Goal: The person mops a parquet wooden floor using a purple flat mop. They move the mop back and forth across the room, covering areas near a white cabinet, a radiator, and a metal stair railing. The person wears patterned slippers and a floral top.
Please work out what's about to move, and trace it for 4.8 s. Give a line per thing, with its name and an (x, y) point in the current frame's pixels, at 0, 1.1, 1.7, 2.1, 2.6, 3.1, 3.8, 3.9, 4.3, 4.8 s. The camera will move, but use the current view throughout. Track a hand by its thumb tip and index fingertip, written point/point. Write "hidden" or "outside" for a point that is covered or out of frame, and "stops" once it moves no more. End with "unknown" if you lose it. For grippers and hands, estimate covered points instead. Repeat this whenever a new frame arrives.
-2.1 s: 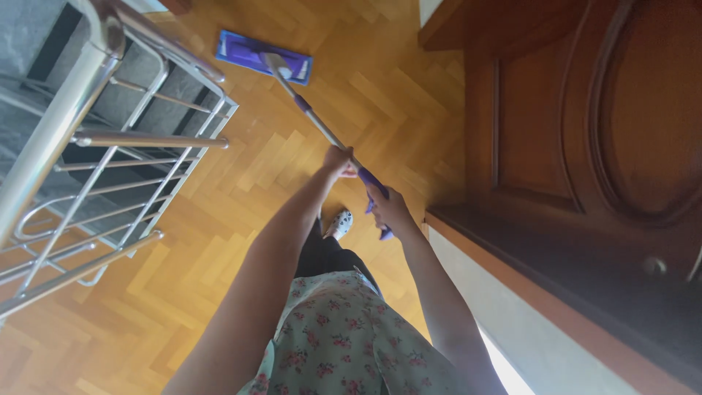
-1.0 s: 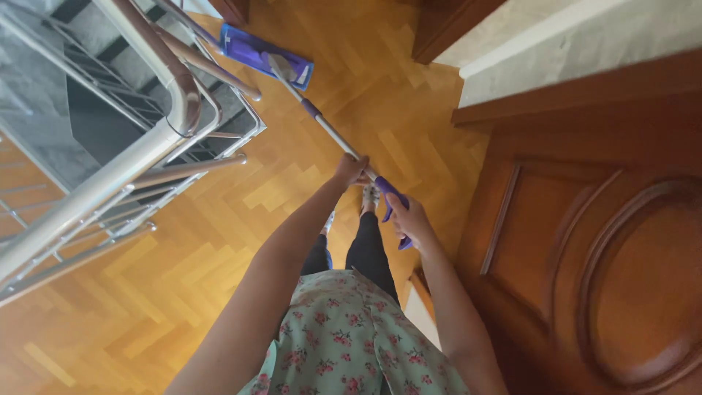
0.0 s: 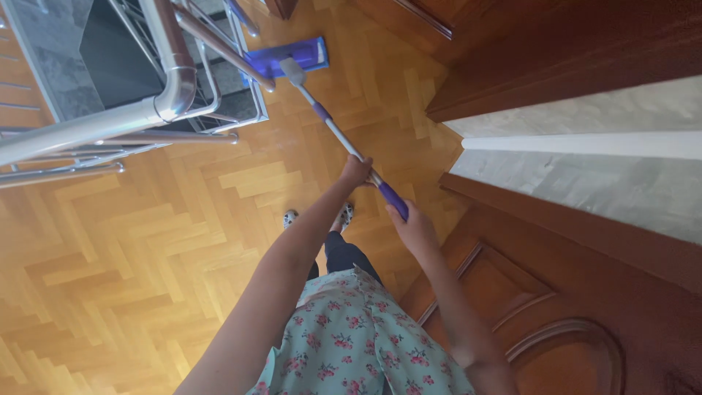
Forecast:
purple flat mop: (321, 112) (335, 180) (323, 222) (308, 214) (329, 221) (316, 244) (295, 247) (295, 258) (257, 276) (260, 336)
left hand: (371, 158)/(361, 161) (385, 228)/(376, 228) (381, 264)/(374, 261) (373, 238)/(372, 240) (408, 225)/(407, 232) (388, 231)/(391, 238) (363, 232)/(370, 236) (366, 241)/(373, 245) (320, 251)/(326, 252) (317, 291)/(325, 293)
right hand: (386, 207)/(396, 207) (395, 296)/(400, 293) (392, 339)/(399, 335) (388, 321)/(400, 302) (451, 300)/(452, 272) (445, 303)/(442, 272) (413, 313)/(410, 283) (418, 318)/(412, 287) (366, 318)/(356, 293) (350, 384)/(345, 359)

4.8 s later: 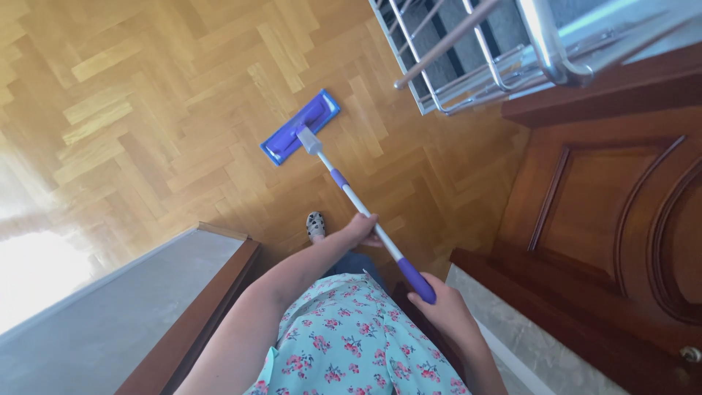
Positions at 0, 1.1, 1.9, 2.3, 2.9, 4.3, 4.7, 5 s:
purple flat mop: (339, 178) (240, 188) (220, 208) (182, 204) (153, 213) (79, 140) outside outside
left hand: (377, 218)/(376, 226) (292, 179)/(298, 181) (254, 206)/(260, 209) (215, 206)/(222, 208) (219, 215)/(225, 219) (172, 144)/(181, 144) (85, 145)/(63, 134) (16, 137)/outside
right hand: (410, 296)/(412, 279) (325, 245)/(308, 222) (263, 288)/(264, 250) (196, 292)/(211, 248) (205, 290)/(214, 250) (162, 158)/(132, 130) (59, 170)/(11, 144) outside

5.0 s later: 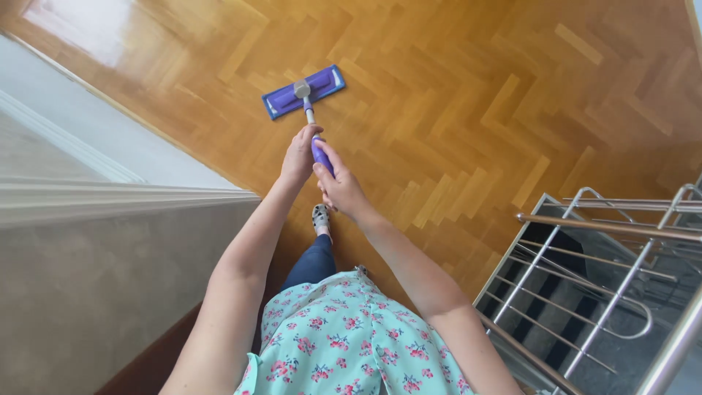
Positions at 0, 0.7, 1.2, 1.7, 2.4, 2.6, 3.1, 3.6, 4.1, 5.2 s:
purple flat mop: (308, 106) (284, 52) outside outside outside outside outside outside outside outside
left hand: (323, 141)/(322, 130) (304, 100)/(298, 89) (316, 40)/(309, 31) (336, 15)/(331, 3) outside outside outside outside outside outside
right hand: (318, 165)/(316, 142) (278, 101)/(270, 81) (297, 11)/outside outside outside outside outside outside outside outside

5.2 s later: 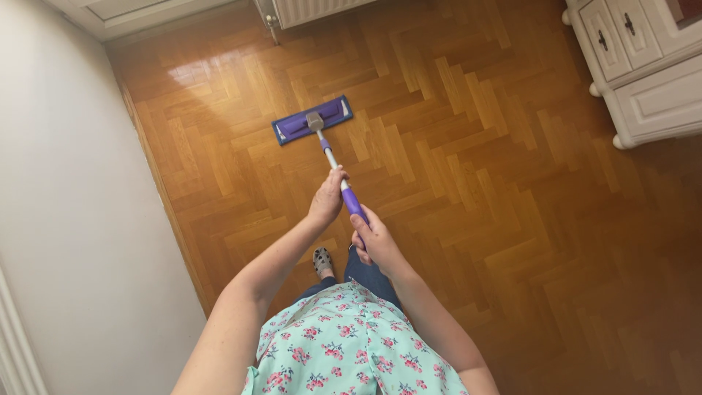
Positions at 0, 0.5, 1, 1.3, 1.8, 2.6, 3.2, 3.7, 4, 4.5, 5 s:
purple flat mop: (325, 145) (330, 66) (353, 40) (348, 8) outside outside outside outside outside outside outside
left hand: (351, 186)/(347, 177) (352, 115)/(344, 103) (385, 93)/(375, 81) (376, 67)/(368, 55) (382, 26)/(374, 15) (400, 14)/(393, 3) (458, 11)/(449, 1) (480, 28)/(476, 10) (479, 17)/(474, 3) outside outside
right hand: (354, 215)/(356, 205) (357, 121)/(362, 119) (404, 79)/(401, 81) (387, 55)/(389, 57) outside/(393, 5) outside/(420, 4) outside outside/(527, 6) outside outside outside

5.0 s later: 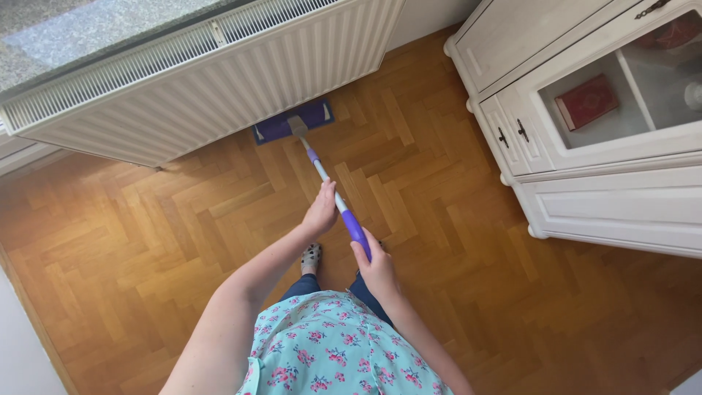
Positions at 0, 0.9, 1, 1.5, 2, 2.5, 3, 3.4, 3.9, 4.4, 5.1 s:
purple flat mop: (313, 156) (374, 133) (377, 132) (393, 111) (426, 110) (478, 101) (516, 88) (527, 94) (521, 100) (545, 151) (569, 226)
left hand: (343, 201)/(333, 182) (398, 184)/(388, 164) (402, 181)/(390, 162) (423, 161)/(417, 153) (443, 170)/(446, 156) (488, 158)/(492, 145) (508, 149)/(513, 131) (516, 159)/(523, 137) (507, 167)/(513, 142) (521, 218)/(531, 195) (549, 282)/(559, 261)
right hand: (352, 243)/(360, 228) (431, 210)/(432, 197) (433, 209)/(434, 196) (458, 184)/(456, 177) (495, 183)/(493, 176) (562, 168)/(556, 163) (583, 159)/(579, 147) (593, 167)/(585, 159) (555, 176)/(555, 167) (568, 241)/(570, 228) (611, 328)/(610, 309)

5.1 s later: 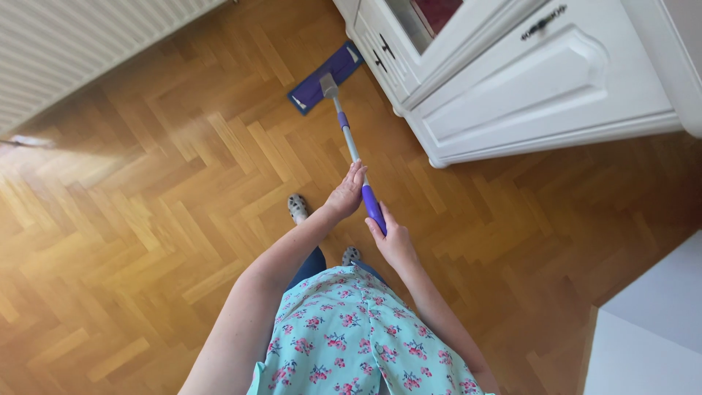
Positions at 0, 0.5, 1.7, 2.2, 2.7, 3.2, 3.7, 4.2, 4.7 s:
purple flat mop: (343, 120) (393, 182) (421, 262) (447, 283) (478, 326) (460, 364) (388, 351) (366, 375) (331, 391)
left hand: (360, 193)/(366, 168) (404, 243)/(410, 220) (416, 308)/(425, 287) (445, 321)/(452, 301) (485, 355)/(486, 342) (479, 375)/(475, 367) (407, 355)/(409, 347) (393, 377)/(395, 370) outside/(364, 392)
right hand: (367, 221)/(379, 203) (423, 288)/(430, 269) (438, 379)/(450, 359) outside/(483, 377) outside outside outside outside outside

